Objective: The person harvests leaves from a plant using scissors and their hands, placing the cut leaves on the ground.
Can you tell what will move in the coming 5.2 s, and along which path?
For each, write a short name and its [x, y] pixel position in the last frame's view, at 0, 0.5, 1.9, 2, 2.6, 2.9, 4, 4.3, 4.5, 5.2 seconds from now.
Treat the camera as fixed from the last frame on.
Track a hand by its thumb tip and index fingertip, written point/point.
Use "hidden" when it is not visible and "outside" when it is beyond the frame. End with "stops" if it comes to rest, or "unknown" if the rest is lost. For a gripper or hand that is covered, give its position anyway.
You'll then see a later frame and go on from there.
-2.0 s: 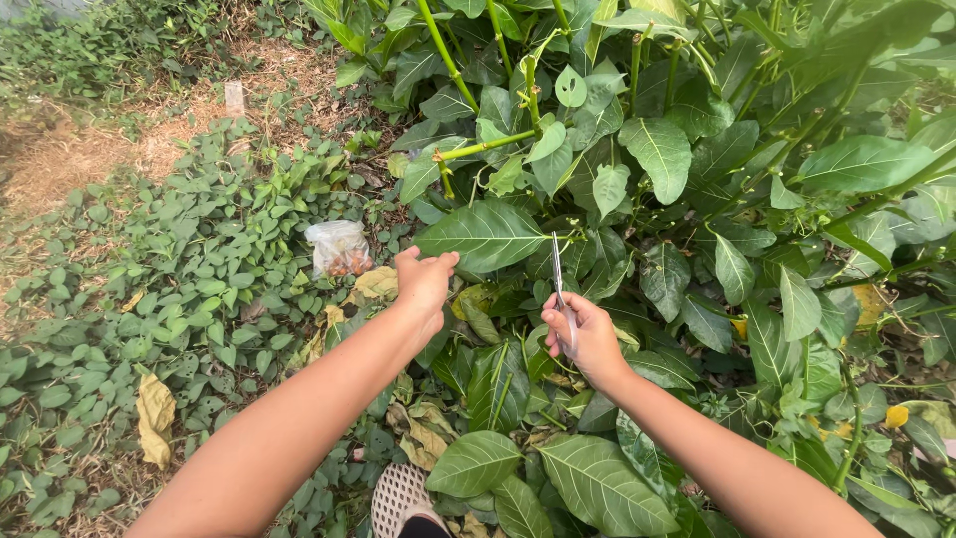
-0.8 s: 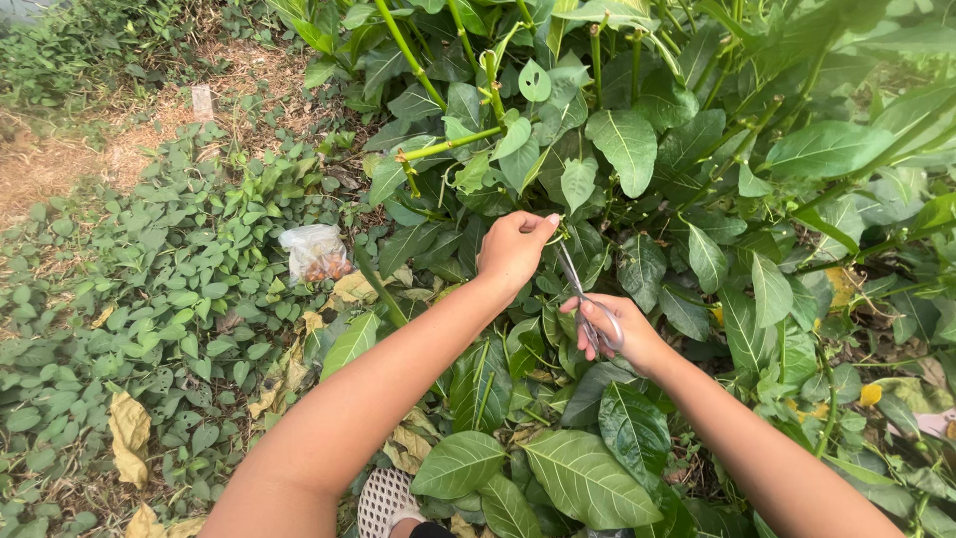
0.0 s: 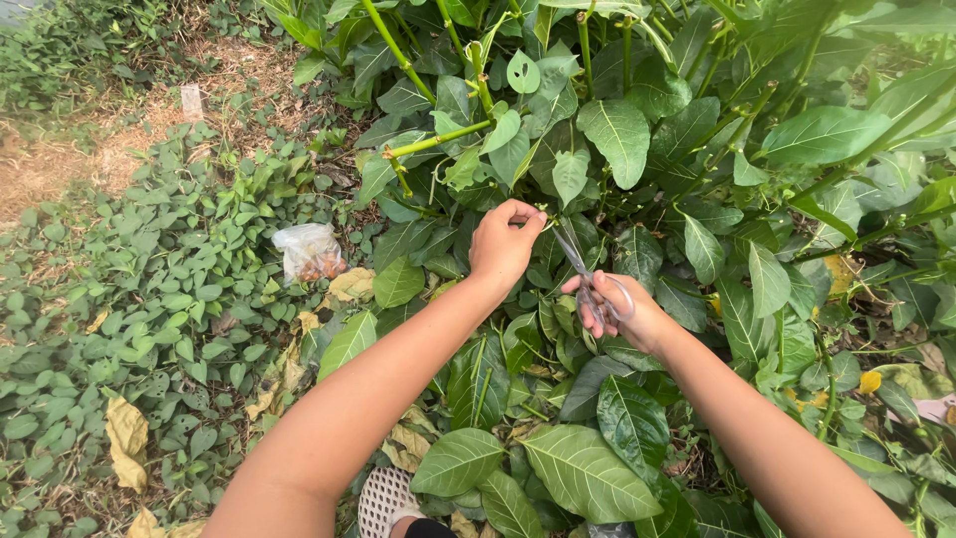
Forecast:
metal scissors: [586, 276] [589, 274] [907, 97] [910, 115] [680, 221] [689, 211] [693, 222] stops
oval green leaf: hidden hidden hidden hidden [676, 130] [657, 188] [630, 259] [629, 260] [626, 256] [611, 257]
left hand: [542, 216]/[535, 220] [519, 235]/[509, 239] [777, 53]/[764, 6] [760, 56]/[748, 31] [644, 134]/[648, 119] [626, 195]/[643, 185] [604, 272]/[625, 260] [604, 270]/[625, 259] [600, 250]/[613, 247] [622, 242]/[601, 237]
right hand: [596, 267]/[567, 290] [590, 281]/[580, 297] [872, 125]/[850, 135] [874, 143]/[851, 152] [692, 210]/[659, 245] [689, 209]/[668, 225] [694, 243]/[676, 244] [689, 245]/[677, 245] [693, 243]/[682, 246] [696, 251]/[688, 254]

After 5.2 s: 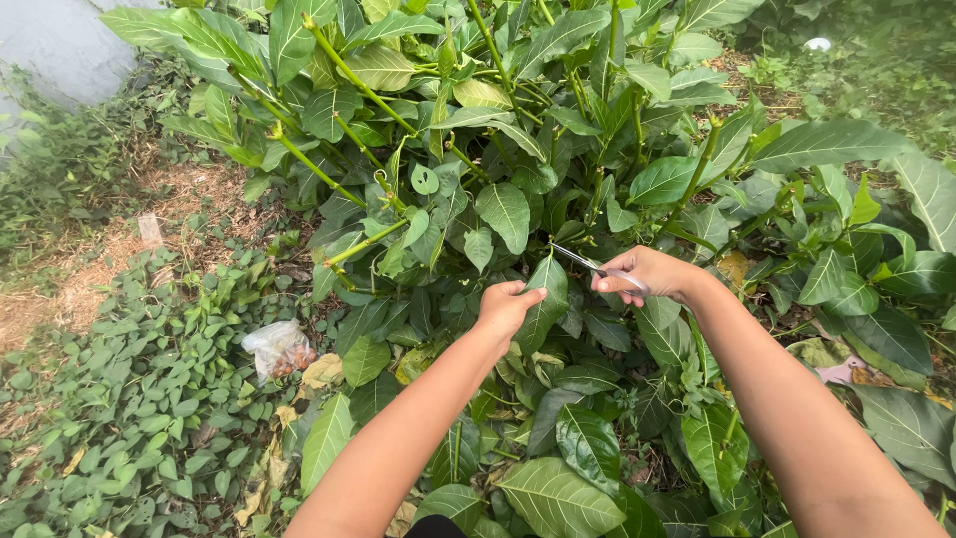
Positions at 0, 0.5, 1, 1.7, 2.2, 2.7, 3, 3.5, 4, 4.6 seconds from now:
metal scissors: [596, 267] [612, 259] [587, 253] [536, 251] [538, 250] [550, 245] [552, 265] [524, 256] [527, 238] [515, 237]
oval green leaf: [544, 302] [511, 410] stops
broad veined green leaf: [505, 215] [505, 215] [506, 239] [492, 273] [491, 274] [523, 352] [538, 391] stops
left hand: [543, 291]/[529, 288] [539, 269]/[523, 270] [515, 260]/[517, 268] [489, 303]/[485, 307] [487, 304]/[483, 310] [487, 344]/[474, 337] [416, 231]/[395, 246] [442, 260]/[445, 275] [456, 283]/[456, 290] [458, 292]/[457, 297]
right hand: [598, 288]/[595, 290] [615, 275]/[608, 281] [588, 274]/[600, 276] [530, 265]/[545, 267] [533, 262]/[548, 264] [549, 263]/[563, 263] [563, 285]/[570, 281] [528, 277]/[537, 275] [523, 254]/[536, 258] [506, 254]/[518, 251]

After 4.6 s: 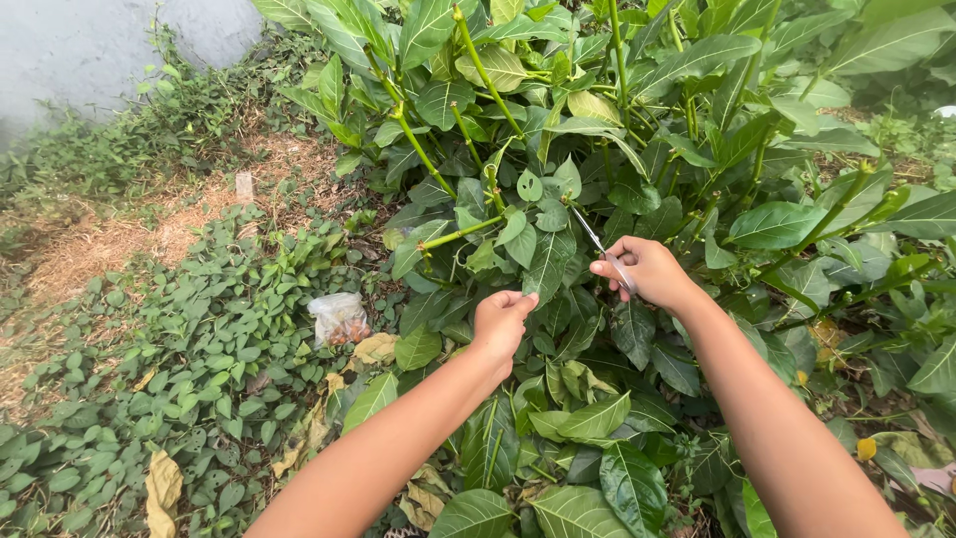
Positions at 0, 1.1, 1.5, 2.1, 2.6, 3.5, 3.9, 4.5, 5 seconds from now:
metal scissors: [605, 253] [593, 225] [762, 165] [891, 231] [816, 282] [729, 272] [727, 274] [723, 287] [733, 294]
long oval green leaf: hidden hidden hidden [769, 135] [735, 209] [674, 269] [720, 406] stops
left hand: [535, 296]/[531, 301] [397, 193]/[378, 184] [549, 160]/[547, 137] [763, 156]/[765, 141] [723, 244]/[723, 239] [649, 314]/[646, 313] [624, 269]/[617, 265] [633, 282]/[621, 281] [630, 272]/[618, 270]
right hand: [593, 268]/[604, 267] [590, 255]/[584, 244] [747, 197]/[737, 183] [881, 251]/[854, 248] [840, 288]/[788, 297] [737, 290]/[717, 291] [730, 294]/[718, 297] [728, 311]/[719, 311] [738, 320]/[730, 319]

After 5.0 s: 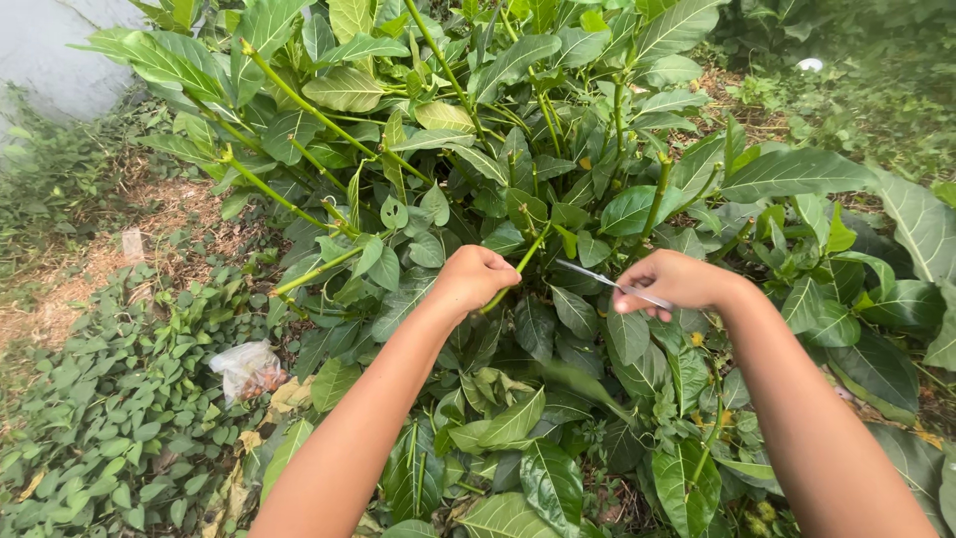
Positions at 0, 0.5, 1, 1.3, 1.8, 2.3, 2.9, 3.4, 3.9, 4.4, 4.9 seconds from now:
metal scissors: [614, 284] [633, 280] [604, 267] [583, 289] [560, 294] [557, 293] [579, 299] [566, 296] [570, 300] [541, 344] [535, 329]
thin green branch: [521, 266] [506, 252] [447, 254] [441, 270] [450, 258] [451, 258] [454, 259] [457, 258] [456, 259] [462, 247] [461, 247]
small dark green leaf: [575, 312] [575, 312] [575, 312] [575, 312] [575, 312] [575, 312] [575, 312] [575, 312] [526, 326] hidden hidden
left hand: [516, 279]/[508, 279] [492, 273]/[488, 274] [418, 271]/[419, 269] [409, 283]/[411, 283] [420, 273]/[421, 270] [412, 281]/[420, 271] [411, 284]/[421, 272] [414, 286]/[423, 272] [414, 288]/[423, 274] [421, 273]/[426, 265] [419, 274]/[424, 265]
right hand: [620, 309]/[617, 307] [639, 280]/[632, 306] [607, 261]/[593, 286] [575, 312]/[586, 309] [547, 319]/[569, 304] [546, 322]/[566, 302] [579, 308]/[590, 322] [553, 308]/[576, 313] [560, 317]/[575, 314] [519, 335]/[545, 361] [517, 315]/[541, 349]

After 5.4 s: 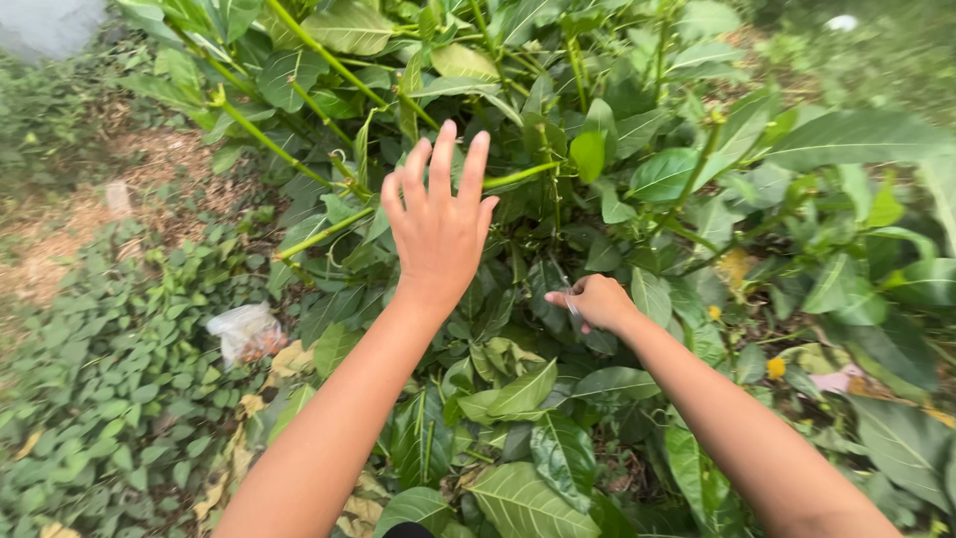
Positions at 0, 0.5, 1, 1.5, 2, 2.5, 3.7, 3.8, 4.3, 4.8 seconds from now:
metal scissors: [569, 297] [725, 263] [797, 242] [752, 218] [748, 221] [780, 232] [667, 303] [662, 299] stops
left hand: [487, 202]/[477, 143] [646, 214]/[656, 203] [775, 209]/[757, 168] [727, 245]/[705, 230] [693, 270]/[675, 262] [706, 271]/[684, 250] [600, 352]/[588, 353] [598, 351]/[586, 353] [597, 353]/[585, 353] [564, 299]/[562, 335]
right hand: [549, 297]/[575, 312] [704, 292]/[721, 291] [780, 263]/[789, 263] [731, 230]/[750, 223] [728, 224]/[725, 230] [757, 226]/[757, 231] [653, 313]/[673, 325] [649, 309]/[675, 323] [648, 310]/[664, 318] [649, 315]/[667, 326]

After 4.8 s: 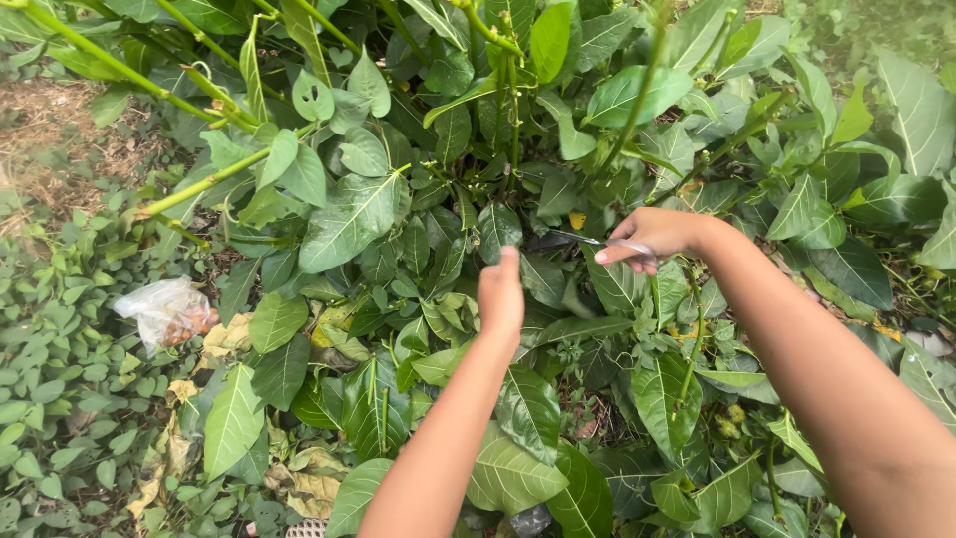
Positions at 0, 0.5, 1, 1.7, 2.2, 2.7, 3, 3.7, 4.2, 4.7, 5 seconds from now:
metal scissors: [605, 244] [554, 240] [533, 218] [524, 222] [528, 222] [537, 231] [532, 254] [543, 314] [550, 253] [578, 233] [546, 222]
dark glossy speckled leaf: [499, 233] [499, 233] [483, 257] [483, 263] [486, 261] [499, 297] [507, 320] [507, 320] [507, 320] [507, 320] hidden
narrow green leaf: hidden hidden hidden hidden hidden hidden hidden hidden [462, 227] [470, 211] [499, 330]
left hand: [508, 250]/[509, 289] [510, 269]/[506, 271] [489, 288]/[489, 292] [490, 293]/[488, 296] [491, 290]/[490, 293] [493, 315]/[477, 328] [435, 290]/[423, 281] [455, 298]/[457, 298] [462, 223]/[462, 236] [471, 230]/[462, 234] [476, 262]/[460, 230]
right hand: [600, 259]/[618, 270] [561, 259]/[567, 242] [536, 225]/[549, 227] [526, 229]/[535, 230] [530, 229]/[540, 229] [548, 241]/[551, 237] [553, 269]/[543, 257] [537, 334]/[544, 321] [557, 274]/[563, 261] [589, 253]/[584, 240] [562, 248]/[557, 233]

